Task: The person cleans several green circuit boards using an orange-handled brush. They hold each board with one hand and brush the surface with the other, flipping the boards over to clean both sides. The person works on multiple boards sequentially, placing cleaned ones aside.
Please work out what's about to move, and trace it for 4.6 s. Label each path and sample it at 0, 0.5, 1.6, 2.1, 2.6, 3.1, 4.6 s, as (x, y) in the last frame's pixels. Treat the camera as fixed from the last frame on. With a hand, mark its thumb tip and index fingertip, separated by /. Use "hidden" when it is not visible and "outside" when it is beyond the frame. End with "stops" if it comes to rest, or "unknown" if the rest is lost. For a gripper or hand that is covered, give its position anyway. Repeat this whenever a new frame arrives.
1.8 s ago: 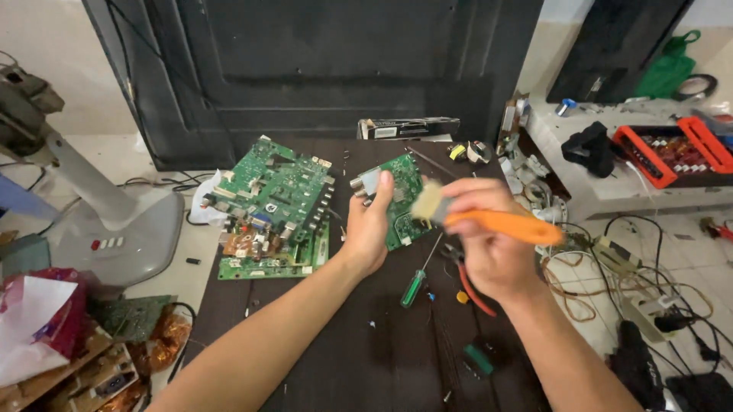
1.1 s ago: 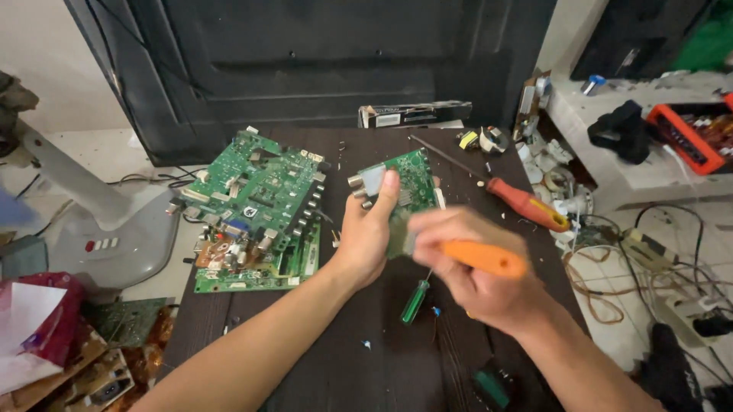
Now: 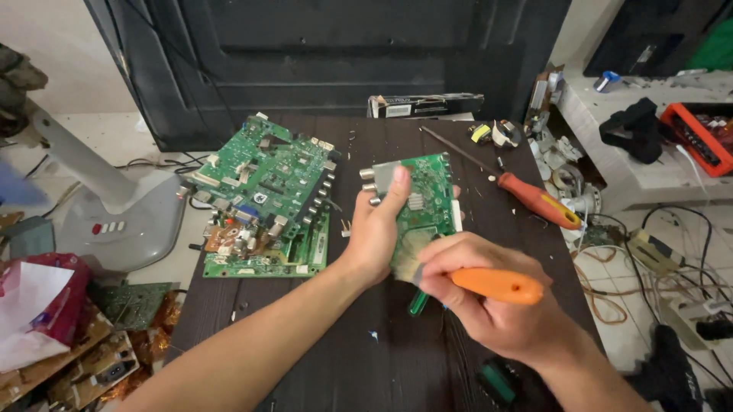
small green circuit board: (420, 206) (421, 213) (457, 213) (460, 194) (459, 196) (409, 205) (426, 188)
orange-handled brush: (467, 277) (598, 222) hidden (421, 258) stops
left hand: (403, 167)/(409, 193) (402, 172)/(435, 155) (444, 255)/(459, 132) (446, 212)/(384, 125) (442, 210)/(429, 175) (399, 169)/(415, 136) (439, 213)/(443, 188)
right hand: (430, 279)/(427, 276) (566, 203)/(564, 180) (487, 278)/(456, 183) (498, 206)/(499, 175) (498, 205)/(498, 178) (416, 277)/(418, 228) (474, 208)/(480, 186)

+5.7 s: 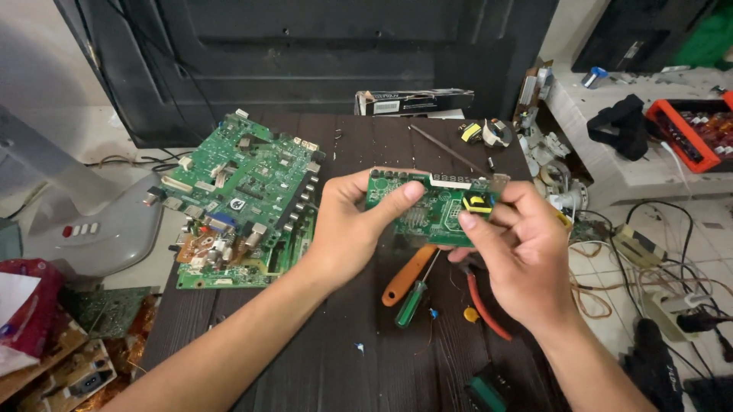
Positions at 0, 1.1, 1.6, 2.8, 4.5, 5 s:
small green circuit board: (435, 208) (403, 192) (400, 194) (407, 192) stops
orange-handled brush: (418, 263) (426, 255) (481, 244) (475, 211) (433, 253) (427, 260)
left hand: (418, 189)/(424, 185) (383, 172)/(392, 165) (388, 175)/(397, 162) (391, 174)/(395, 173) (397, 187)/(388, 180) (406, 188)/(397, 173)
right hand: (462, 221)/(476, 208) (434, 265)/(417, 254) (449, 226)/(452, 221) (442, 202)/(448, 235) outside (447, 268)/(444, 238)

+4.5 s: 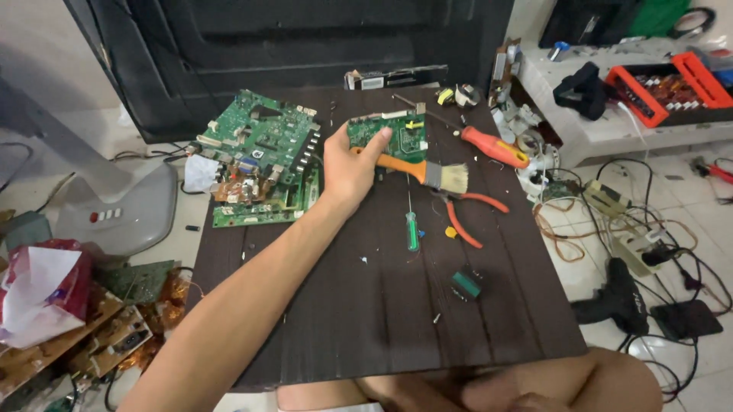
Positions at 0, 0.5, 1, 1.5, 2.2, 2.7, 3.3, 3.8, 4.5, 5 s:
orange-handled brush: (415, 169) (409, 168) (489, 129) (476, 134) (442, 179) (437, 132) (415, 145) (411, 148) (409, 143) (454, 135)
left hand: (385, 130)/(377, 127) (392, 128)/(384, 119) (376, 125)/(384, 129) (374, 124)/(379, 129) (377, 127)/(383, 131) (414, 142)/(402, 117) (401, 137)/(396, 127) (401, 135)/(394, 123) (394, 137)/(385, 115) (374, 131)/(380, 123)
right hand: (553, 396)/(542, 388) (428, 188)/(424, 166) (424, 140)/(441, 118) (435, 136)/(443, 122) (417, 172)/(417, 160) (412, 148)/(453, 127) (476, 319)/(477, 273) (432, 374)/(437, 361) (444, 196)/(454, 182) (418, 135)/(427, 109)

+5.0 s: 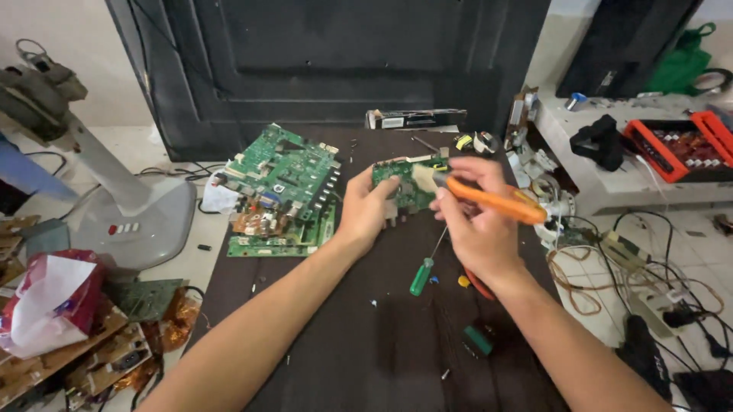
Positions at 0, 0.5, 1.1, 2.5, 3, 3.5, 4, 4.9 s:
orange-handled brush: (475, 195) (438, 227) (471, 201) (437, 234) (458, 211) (459, 217) (473, 211) (473, 203)
left hand: (395, 180)/(401, 172) (382, 176)/(389, 175) (399, 164)/(413, 152) (382, 162)/(409, 154) (400, 176)/(405, 180) (405, 181)/(405, 170) (404, 178)/(402, 175) (415, 180)/(415, 183)
right hand: (440, 192)/(450, 167) (419, 208)/(410, 197) (448, 192)/(433, 177) (411, 222)/(404, 211) (436, 208)/(429, 197) (458, 207)/(435, 200) (457, 203)/(436, 193) (460, 192)/(443, 192)

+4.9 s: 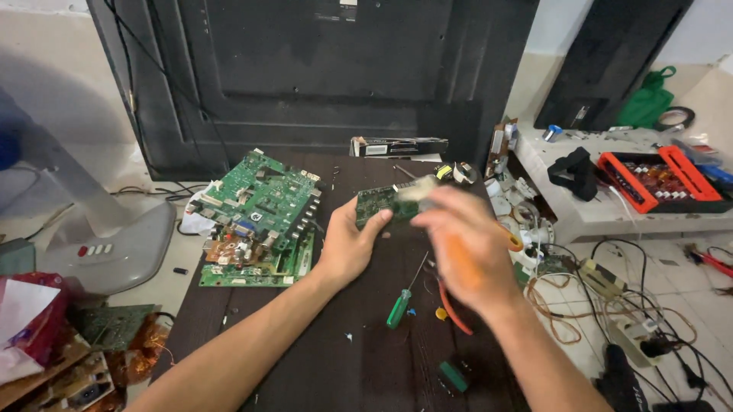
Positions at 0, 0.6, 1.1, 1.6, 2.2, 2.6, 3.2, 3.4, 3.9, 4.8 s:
small green circuit board: (389, 204) (397, 211) (399, 214) (389, 196) (386, 188) (379, 185) (380, 186) (381, 190) (388, 203) (391, 200)
orange-handled brush: (447, 235) (443, 175) (447, 205) (427, 242) (423, 253) (423, 250) (454, 227) (409, 255) (450, 232) (454, 225)
left hand: (392, 208)/(392, 211) (395, 218)/(394, 224) (405, 213)/(403, 217) (391, 206)/(389, 204) (375, 204)/(374, 198) (372, 197)/(375, 196) (368, 197)/(378, 195) (362, 198)/(372, 197) (373, 197)/(387, 199) (384, 205)/(389, 197)
right hand: (434, 224)/(417, 223) (421, 184)/(412, 175) (429, 204)/(418, 193) (415, 232)/(406, 225) (412, 245)/(400, 237) (406, 244)/(395, 236) (422, 228)/(419, 220) (385, 253)/(387, 250) (418, 225)/(421, 224) (428, 220)/(430, 222)

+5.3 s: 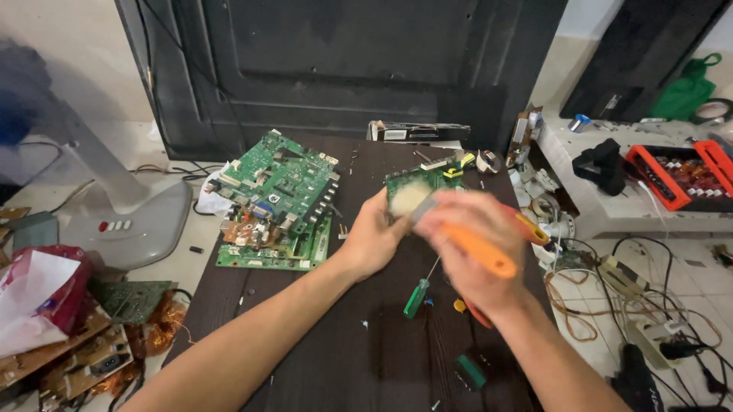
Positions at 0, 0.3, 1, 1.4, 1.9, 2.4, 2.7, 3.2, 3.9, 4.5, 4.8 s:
orange-handled brush: (452, 231) (454, 234) (469, 216) (482, 210) (442, 248) (474, 212) (453, 225) (431, 257) (450, 245) (483, 230) (498, 208)
right hand: (427, 222)/(429, 221) (423, 223)/(426, 219) (441, 211)/(444, 207) (449, 204)/(450, 198) (423, 233)/(411, 233) (451, 214)/(434, 210) (444, 220)/(424, 218) (418, 240)/(408, 241) (423, 233)/(418, 238) (450, 217)/(445, 217) (471, 199)/(463, 201)

